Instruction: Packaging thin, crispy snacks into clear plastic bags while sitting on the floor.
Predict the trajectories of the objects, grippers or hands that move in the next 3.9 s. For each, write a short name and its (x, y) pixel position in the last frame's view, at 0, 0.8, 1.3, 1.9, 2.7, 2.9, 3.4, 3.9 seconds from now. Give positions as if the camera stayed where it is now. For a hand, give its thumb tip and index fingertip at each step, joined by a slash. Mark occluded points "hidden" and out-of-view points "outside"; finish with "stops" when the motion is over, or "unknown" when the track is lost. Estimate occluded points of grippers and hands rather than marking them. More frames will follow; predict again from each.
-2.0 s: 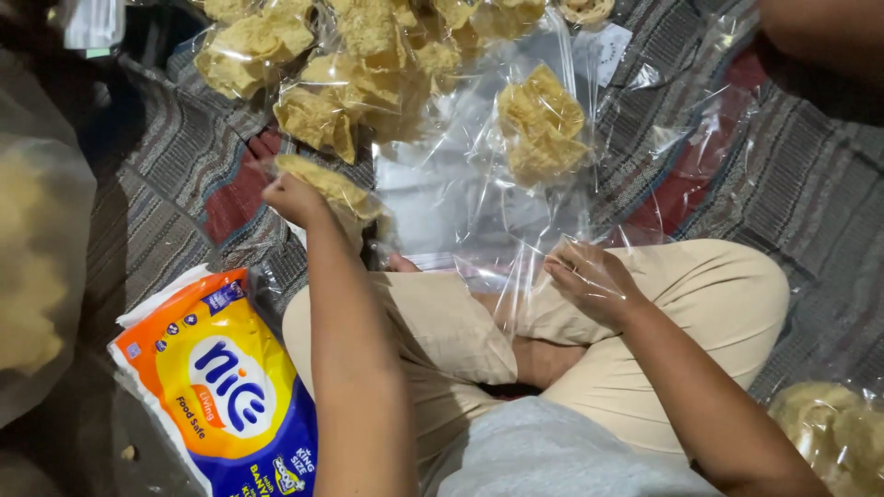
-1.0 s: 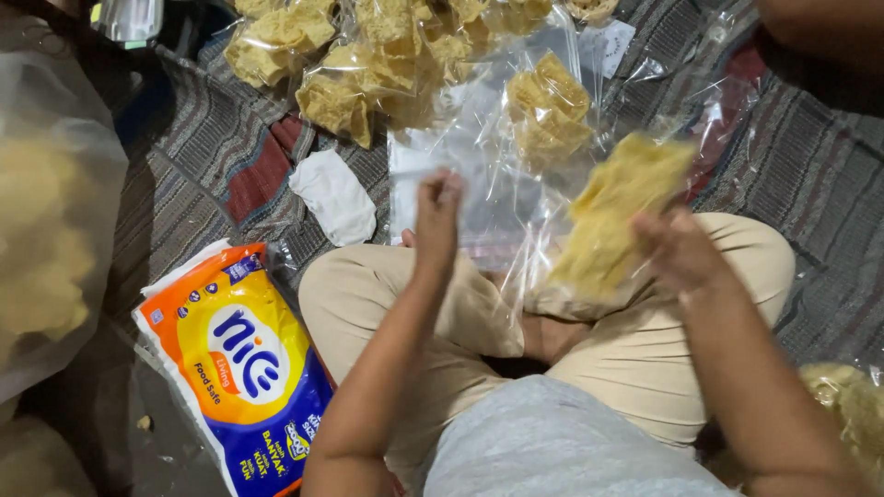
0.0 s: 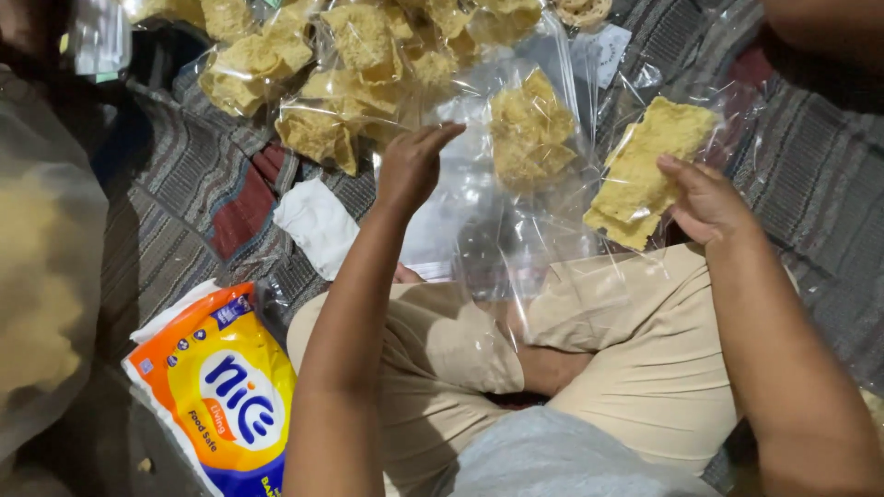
wrapped long yellow cracker: (649, 171) (639, 187) (650, 186) (643, 177) (558, 307) (570, 315) (606, 352) (569, 234)
wrapped curled yellow cracker: (316, 135) (300, 139) (286, 153) (283, 162) stops
left hand: (437, 141)/(458, 124) (343, 102)/(338, 99) (356, 153)/(345, 164) (402, 187)/(386, 159) (536, 358)/(520, 293) (533, 370)/(526, 302) (547, 391)/(548, 333) (539, 308)/(518, 262)
right hand: (667, 165)/(655, 161) (656, 181)/(645, 181) (668, 181)/(657, 181) (661, 173)/(649, 171) (649, 229)/(628, 203) (611, 248)/(595, 215) (623, 295)/(601, 293) (649, 258)/(633, 203)

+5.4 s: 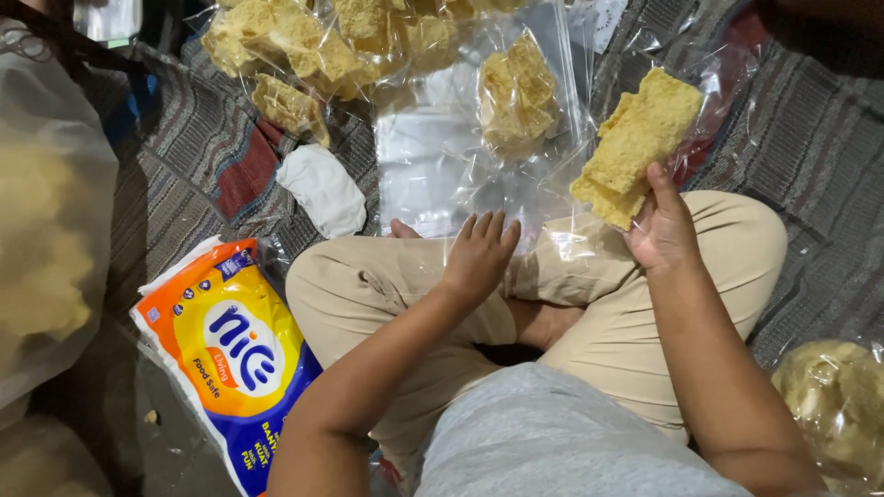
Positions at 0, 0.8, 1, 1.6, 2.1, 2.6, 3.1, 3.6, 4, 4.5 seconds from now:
wrapped long yellow cracker: (637, 146) (568, 311) (548, 288) (499, 182) (490, 135) (472, 151) (469, 146) (486, 112) (482, 110) (483, 121)
large clear plastic bag: (519, 173) (520, 169) (523, 169) (521, 160) (521, 153) (512, 155) (510, 157) (515, 153) (508, 158) (511, 159)
left hand: (502, 252)/(515, 222) (516, 192)/(517, 185) (532, 194)/(536, 179) (572, 209)/(571, 192) (571, 214)/(580, 186) (490, 256)/(470, 193) (462, 242)/(474, 191) (456, 236)/(474, 204) (474, 261)/(491, 252) (473, 265)/(464, 255)
right hand: (660, 170)/(645, 157) (589, 314)/(566, 269) (564, 282)/(552, 250) (524, 217)/(527, 204) (511, 135)/(531, 108) (516, 152)/(526, 133) (480, 195)/(481, 164) (502, 129)/(502, 123) (492, 144)/(497, 125) (513, 150)/(512, 128)

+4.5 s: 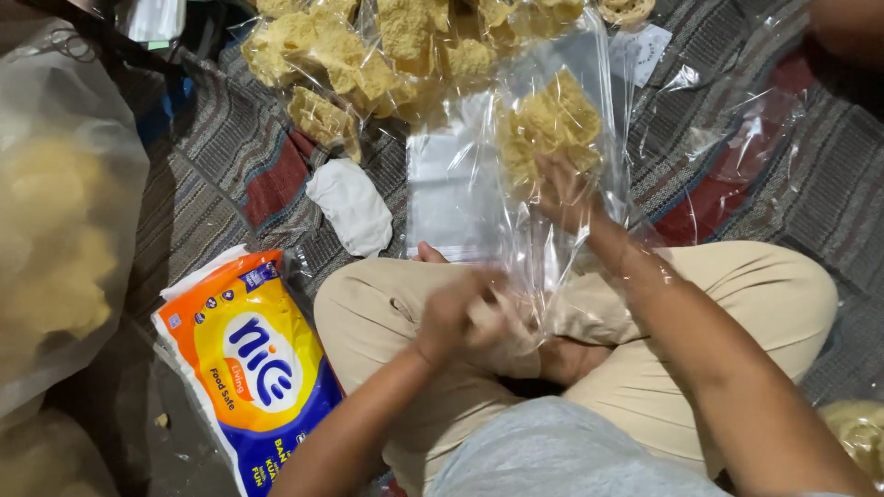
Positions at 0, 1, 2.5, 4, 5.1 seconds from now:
wrapped long yellow cracker: (517, 146) (515, 149) (495, 175) stops
large clear plastic bag: (547, 191) (544, 194) (536, 212) (544, 208) (552, 209)
wrapped yellow cracker packet: (573, 113) (573, 113) (566, 135) (566, 135) (577, 119)
left hand: (505, 298)/(497, 286) (436, 155)/(446, 131) (422, 170)/(414, 148) (438, 171)/(439, 152) (451, 190)/(458, 183)
right hand: (545, 177)/(545, 155) (535, 194)/(538, 162) (548, 214)/(557, 200) (581, 153)/(583, 149) (569, 159)/(556, 136)

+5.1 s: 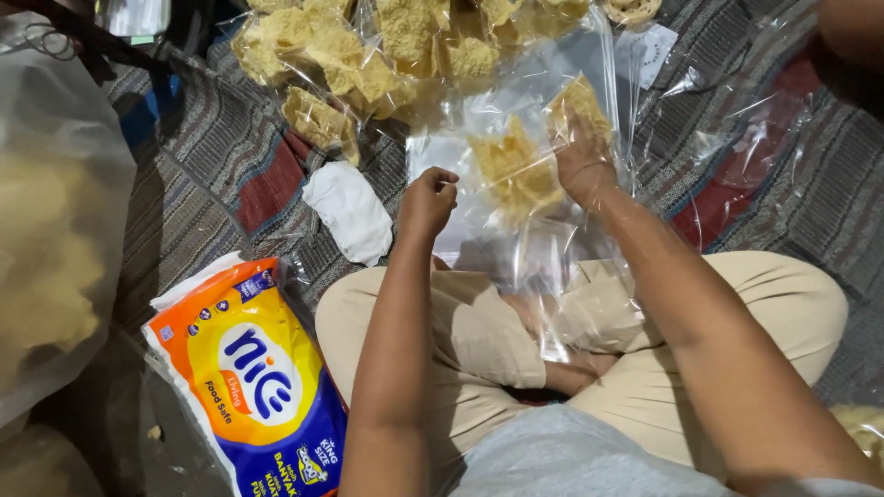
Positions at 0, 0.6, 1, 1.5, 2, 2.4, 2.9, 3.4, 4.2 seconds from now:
wrapped long yellow cracker: (497, 174) (497, 174) (497, 174) (504, 167) (518, 154) (519, 140) (547, 178) stops
wrapped yellow cracker packet: (526, 163) (525, 147) (549, 137) stops
left hand: (448, 191)/(455, 183) (445, 180)/(451, 170) (450, 178)/(456, 168) (448, 175)/(454, 166) (481, 182)/(456, 191) (482, 215)/(481, 227) (461, 201)/(457, 213) (623, 367)/(623, 327) (592, 314)/(606, 298)
right hand: (567, 156)/(554, 132) (552, 133)/(536, 133) (536, 177)/(529, 149) (510, 200)/(506, 185) (523, 194)/(515, 163) (523, 199)/(511, 182) (536, 222)/(536, 210) (580, 183)/(592, 166) (554, 184)/(564, 179)

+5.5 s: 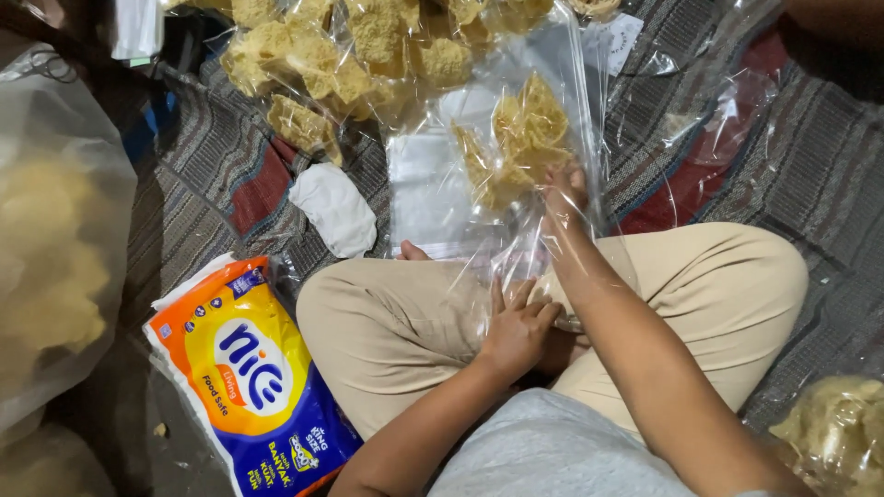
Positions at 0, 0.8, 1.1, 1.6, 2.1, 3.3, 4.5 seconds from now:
wrapped long yellow cracker: (478, 168) (478, 168) (478, 168) (478, 168) (460, 154) (478, 144) (478, 144)
left hand: (547, 319)/(558, 307) (562, 332)/(548, 282) (575, 352)/(549, 291) (503, 294)/(486, 278) (453, 230)/(458, 223) (436, 228)/(435, 211) (443, 227)/(438, 217)
right hand: (556, 167)/(557, 170) (553, 189)/(569, 175) (512, 189)/(526, 174) (499, 215)/(504, 210) (476, 203)/(496, 174) (560, 173)/(585, 164) (575, 171)/(571, 172)

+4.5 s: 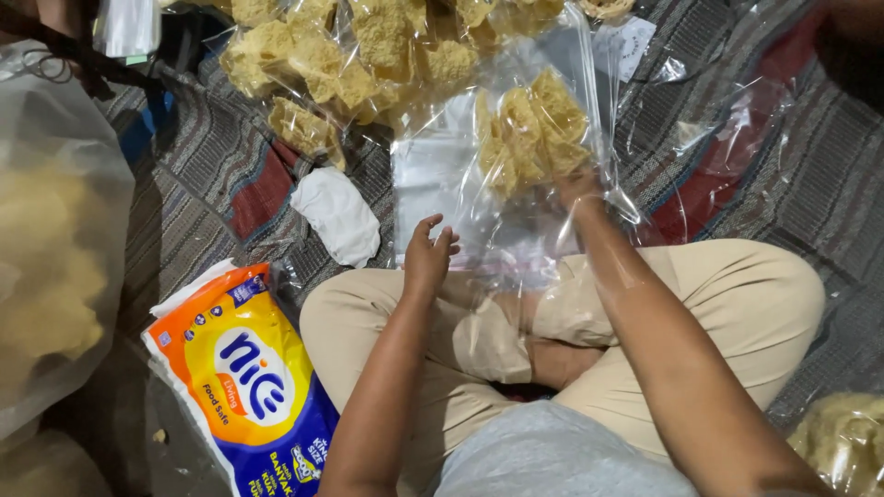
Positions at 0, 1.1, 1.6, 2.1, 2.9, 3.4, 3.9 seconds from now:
large clear plastic bag: (541, 196) (556, 195) (558, 203) (553, 204) (549, 201) stops
wrapped yellow cracker packet: (561, 117) (582, 114) (582, 125) (577, 119) (572, 109) (571, 93) (567, 105)
left hand: (448, 231)/(443, 219) (457, 243)/(456, 226) (454, 241)/(451, 222) (466, 249)/(457, 223) (458, 235)/(459, 219) (467, 238)/(462, 218) (466, 237)/(459, 215)
right hand: (582, 171)/(578, 171) (544, 106)/(560, 98) (582, 178)/(586, 175) (599, 155)/(605, 163) (552, 167)/(549, 142) (561, 153)/(551, 130) (516, 176)/(528, 142)

